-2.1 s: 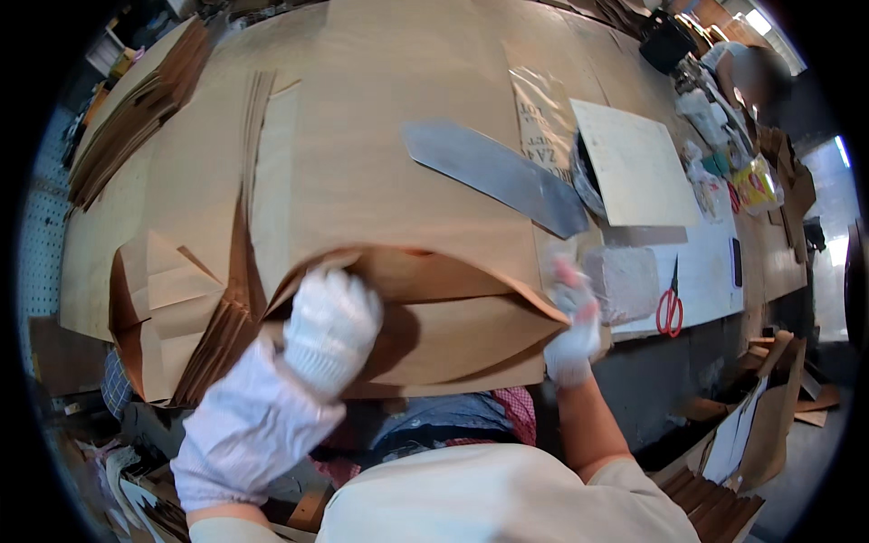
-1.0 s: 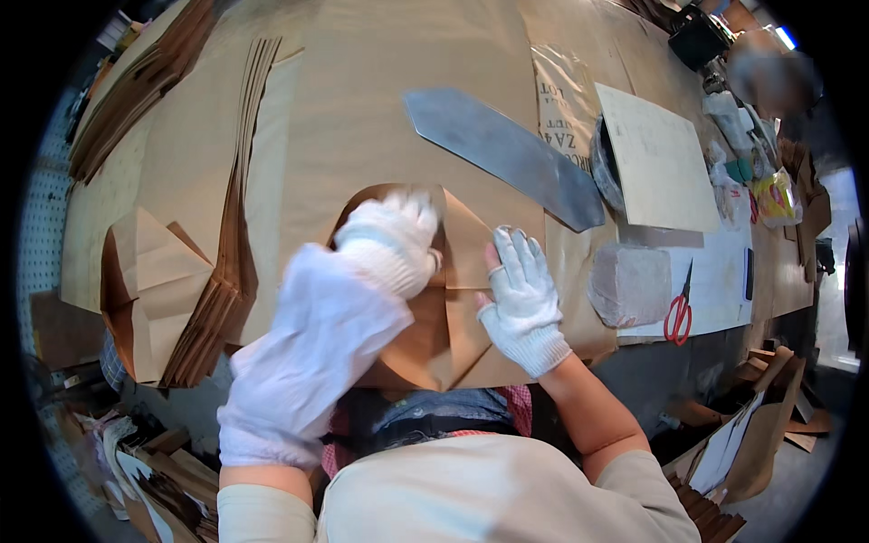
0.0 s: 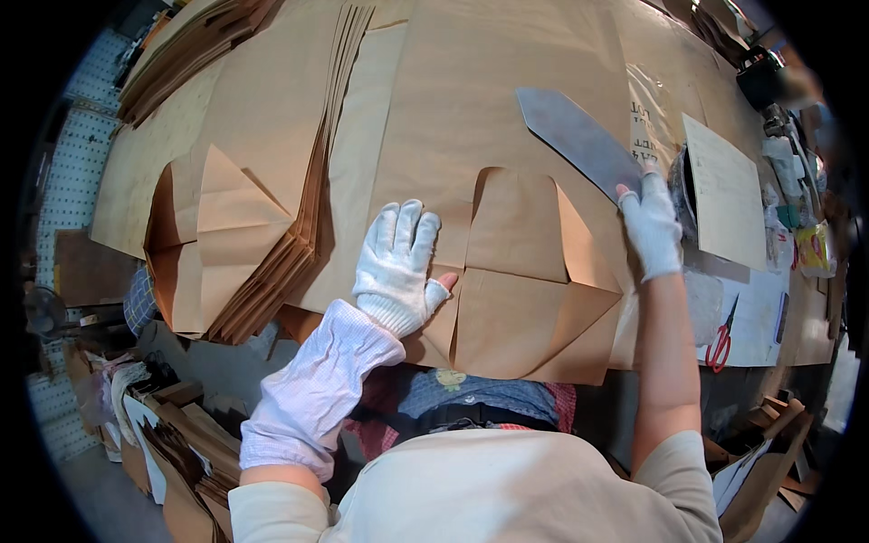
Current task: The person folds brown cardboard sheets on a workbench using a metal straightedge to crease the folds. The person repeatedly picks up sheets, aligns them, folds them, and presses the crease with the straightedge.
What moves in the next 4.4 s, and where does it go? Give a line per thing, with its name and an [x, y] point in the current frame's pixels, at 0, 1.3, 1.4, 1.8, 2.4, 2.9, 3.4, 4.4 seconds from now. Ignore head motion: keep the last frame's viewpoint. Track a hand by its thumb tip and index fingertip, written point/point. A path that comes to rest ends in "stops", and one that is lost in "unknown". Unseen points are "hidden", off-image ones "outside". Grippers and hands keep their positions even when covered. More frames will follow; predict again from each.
metal straightedge: [584, 144] [484, 267] [491, 268] [493, 269] [496, 248] [498, 258] [499, 268] [617, 161]
brown paper bag sheet: [502, 170] [514, 156] [520, 157] [526, 149] [514, 154] [516, 141] [524, 135] [219, 128]
left hand: [449, 285]/[433, 214] [419, 318]/[426, 273] [415, 320]/[428, 275] [407, 326]/[431, 277] [438, 297]/[430, 270] [451, 254]/[474, 209] [427, 250]/[420, 209] [126, 201]/[131, 202]
right hand: [619, 194]/[642, 169] [541, 256]/[546, 234] [519, 284]/[525, 239] [504, 293]/[519, 239] [550, 313]/[574, 292] [548, 268]/[572, 226] [565, 284]/[593, 244] [316, 168]/[329, 165]

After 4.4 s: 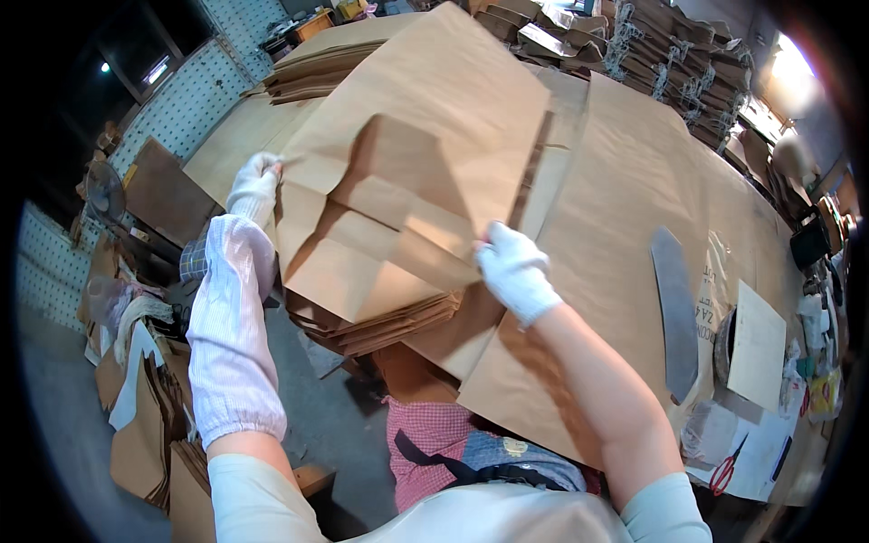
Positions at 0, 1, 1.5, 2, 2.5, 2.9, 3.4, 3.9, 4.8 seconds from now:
brown paper bag sheet: [407, 163] [444, 178] stops
brown paper bag sheet: [604, 258] [621, 296] [626, 295] [623, 266] [619, 267] [621, 274] [628, 271] [643, 273] [632, 298]
left hand: [275, 163]/[279, 167] [511, 337]/[533, 307] [489, 332]/[517, 316] [502, 311]/[488, 318] [508, 307]/[490, 307] [580, 374]/[603, 328] [580, 313]/[582, 275] [592, 343]/[599, 302] [607, 413]/[602, 408]
right hand: [479, 243]/[485, 245] [660, 404]/[657, 406] [647, 416]/[657, 407] [656, 397]/[664, 413] [622, 388]/[649, 351] [572, 363]/[595, 317] [637, 398]/[666, 363] [598, 377]/[623, 336] [689, 422]/[667, 386]

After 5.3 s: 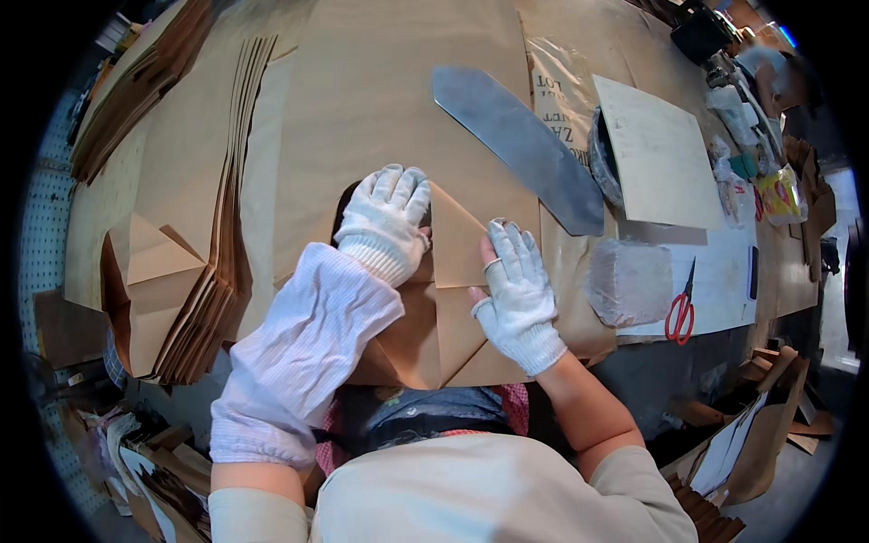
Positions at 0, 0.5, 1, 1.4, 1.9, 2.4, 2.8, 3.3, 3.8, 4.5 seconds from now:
metal straightedge: [521, 144] [521, 144] [521, 144] [512, 121] [451, 183] [393, 277] [386, 282] [402, 279] [400, 273] [413, 235]
brown paper bag sheet: [407, 163] [402, 162] [408, 160] [414, 158] [410, 135] [416, 135] [400, 154] [404, 151] [410, 155] [406, 140]
left hand: [421, 232]/[418, 182] [255, 247]/[295, 208] [348, 318]/[329, 253] [360, 326]/[349, 251] [388, 307]/[355, 236] [348, 342]/[335, 300] [340, 347]/[328, 304] [328, 343]/[332, 303] [336, 354]/[340, 305] [351, 275]/[320, 216]
right hand: [475, 295]/[489, 237] [454, 283]/[470, 222] [440, 257]/[451, 194] [541, 173]/[577, 146] [521, 179]/[531, 173] [448, 245]/[457, 239] [429, 250]/[433, 232] [407, 322]/[413, 247] [457, 266]/[447, 254] [464, 276]/[496, 218]

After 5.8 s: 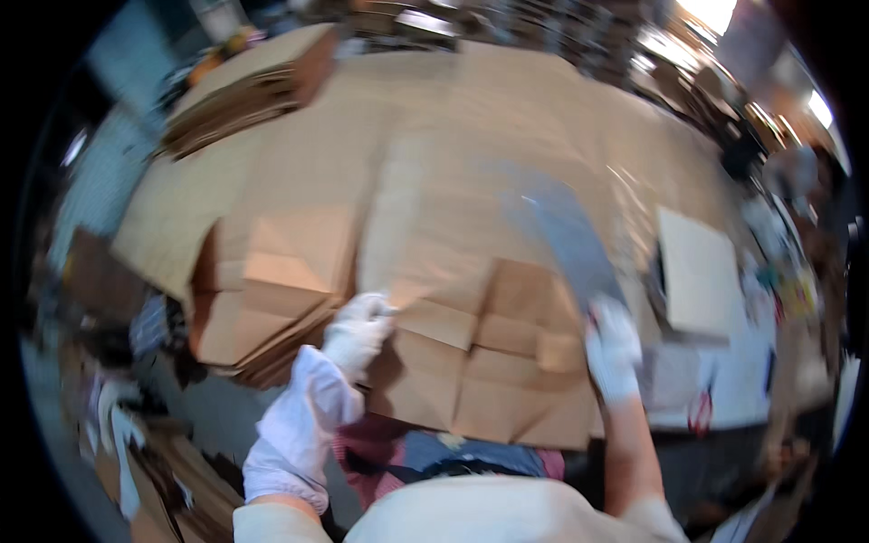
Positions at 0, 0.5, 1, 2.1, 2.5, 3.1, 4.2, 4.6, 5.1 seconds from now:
brown paper bag sheet: [496, 238] [278, 192] [309, 189] stops
brown paper bag sheet: hidden [447, 229] [447, 229] [522, 242] [516, 218] [522, 222] [533, 227] [530, 234] [559, 253]
left hand: [388, 315]/[387, 316] [172, 227]/[175, 225] [149, 288]/[142, 273] [372, 332]/[409, 316] [407, 292]/[395, 306] [439, 286]/[439, 249] [482, 326]/[477, 267] [468, 279]/[465, 275] [486, 256]/[498, 243]
right hand: [587, 324]/[594, 303] [356, 243]/[351, 222] [481, 342]/[489, 302] [596, 371]/[601, 360] [606, 346]/[614, 353] [545, 339]/[557, 286] [516, 369]/[535, 308] [508, 358]/[509, 336] [512, 427]/[524, 387]

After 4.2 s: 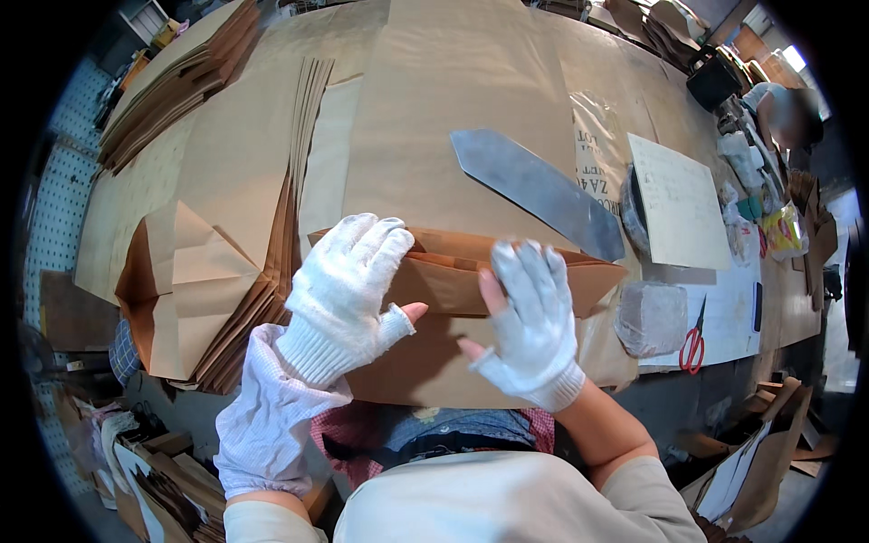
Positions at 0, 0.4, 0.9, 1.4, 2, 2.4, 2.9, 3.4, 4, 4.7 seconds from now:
metal straightedge: [539, 189] [539, 189] [539, 189] [539, 189] [539, 189] [539, 189] [539, 189] [519, 177] [462, 314] [440, 307]
brown paper bag sheet: [459, 183] [458, 192] [495, 210] [491, 213] [480, 203] [474, 200] [456, 206] [447, 209] [443, 191] [449, 199]
left hand: [422, 305]/[405, 238] [402, 250]/[401, 245] [418, 222]/[429, 205] [495, 350]/[505, 324] [471, 271]/[474, 224] [482, 300]/[464, 270] [395, 335]/[381, 272] [404, 351]/[402, 288] [382, 355]/[334, 300] [388, 362]/[383, 319]
right hand: [472, 343]/[482, 274] [459, 335]/[455, 312] [476, 411]/[483, 364] [625, 319]/[570, 284] [518, 334]/[533, 280] [526, 342]/[542, 289] [484, 295]/[501, 239] [563, 205]/[592, 180] [529, 295]/[537, 289] [497, 289]/[502, 272]

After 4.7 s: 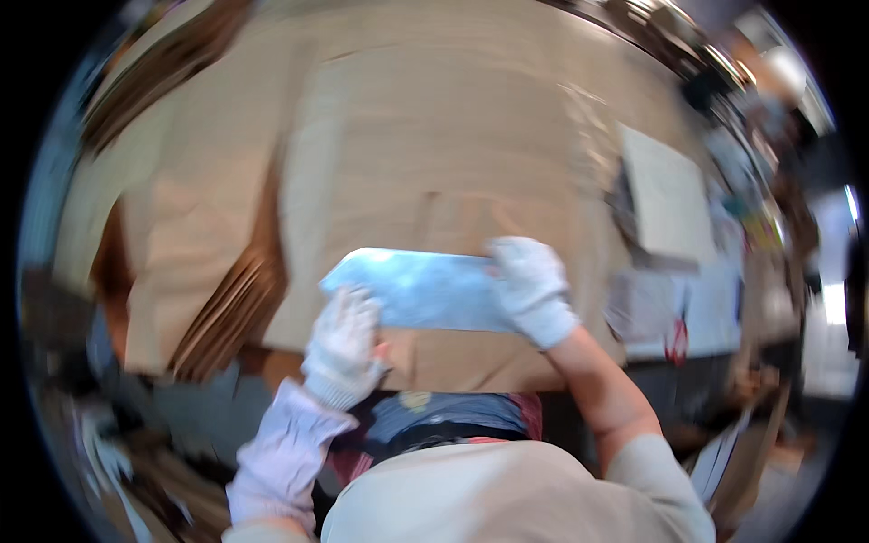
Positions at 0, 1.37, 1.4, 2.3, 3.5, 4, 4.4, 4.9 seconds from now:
metal straightedge: [432, 289] [455, 256] [455, 257] [457, 295] [533, 177] stops
brown paper bag sheet: [451, 176] [456, 167] [457, 165] [460, 167] [405, 176] [179, 180] [216, 159] [216, 159]
brown paper bag sheet: hidden hidden hidden hidden [419, 147] [419, 147] [419, 147] [465, 191]
left hand: [378, 346]/[374, 301] [402, 272]/[395, 218] [401, 277]/[402, 226] [409, 334]/[420, 258] [317, 251]/[320, 243] [108, 268]/[110, 271] [85, 317]/[75, 299] [355, 284]/[363, 246]
right hand: [491, 272]/[496, 256] [501, 280]/[530, 241] [502, 279]/[525, 247] [488, 332]/[524, 264] [548, 300]/[557, 291] [247, 235]/[237, 218] [457, 297]/[468, 252] [567, 282]/[566, 284]

